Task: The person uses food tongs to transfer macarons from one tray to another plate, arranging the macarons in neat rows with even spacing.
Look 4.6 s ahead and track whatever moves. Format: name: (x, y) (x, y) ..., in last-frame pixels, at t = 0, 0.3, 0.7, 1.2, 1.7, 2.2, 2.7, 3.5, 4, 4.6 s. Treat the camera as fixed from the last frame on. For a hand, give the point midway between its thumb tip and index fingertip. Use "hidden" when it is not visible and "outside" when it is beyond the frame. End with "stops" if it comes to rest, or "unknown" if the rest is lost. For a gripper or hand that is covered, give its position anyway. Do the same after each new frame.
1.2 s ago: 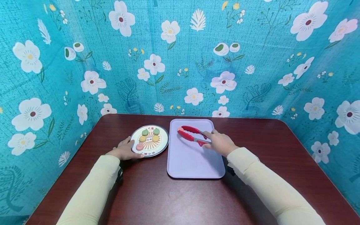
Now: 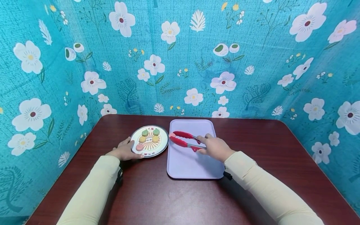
red and steel food tongs: (190, 141) (188, 142) (186, 144) (183, 145) (180, 146) (177, 147) (175, 147) (174, 147) stops
pink macaron: (172, 136) (170, 137) (167, 139) (164, 142) (161, 143) (158, 143) (157, 145) stops
right hand: (200, 147) (198, 148) (196, 150) (192, 151) (189, 151) (187, 152) (184, 152) (183, 151) stops

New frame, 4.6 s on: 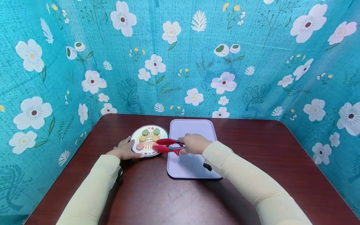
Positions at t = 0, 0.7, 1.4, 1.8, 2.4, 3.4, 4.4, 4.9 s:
red and steel food tongs: (172, 146) (176, 147) (188, 144) (196, 141) (210, 139) (222, 137) (233, 137) (236, 137)
right hand: (182, 150) (187, 151) (198, 150) (205, 147) (219, 146) (231, 145) (241, 145) (244, 145)

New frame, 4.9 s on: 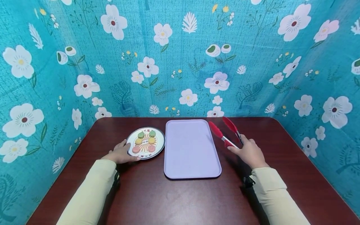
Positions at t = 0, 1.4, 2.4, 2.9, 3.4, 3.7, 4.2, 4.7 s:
red and steel food tongs: (231, 135) (239, 135) (241, 136) stops
right hand: (238, 143) (245, 141) (247, 143) stops

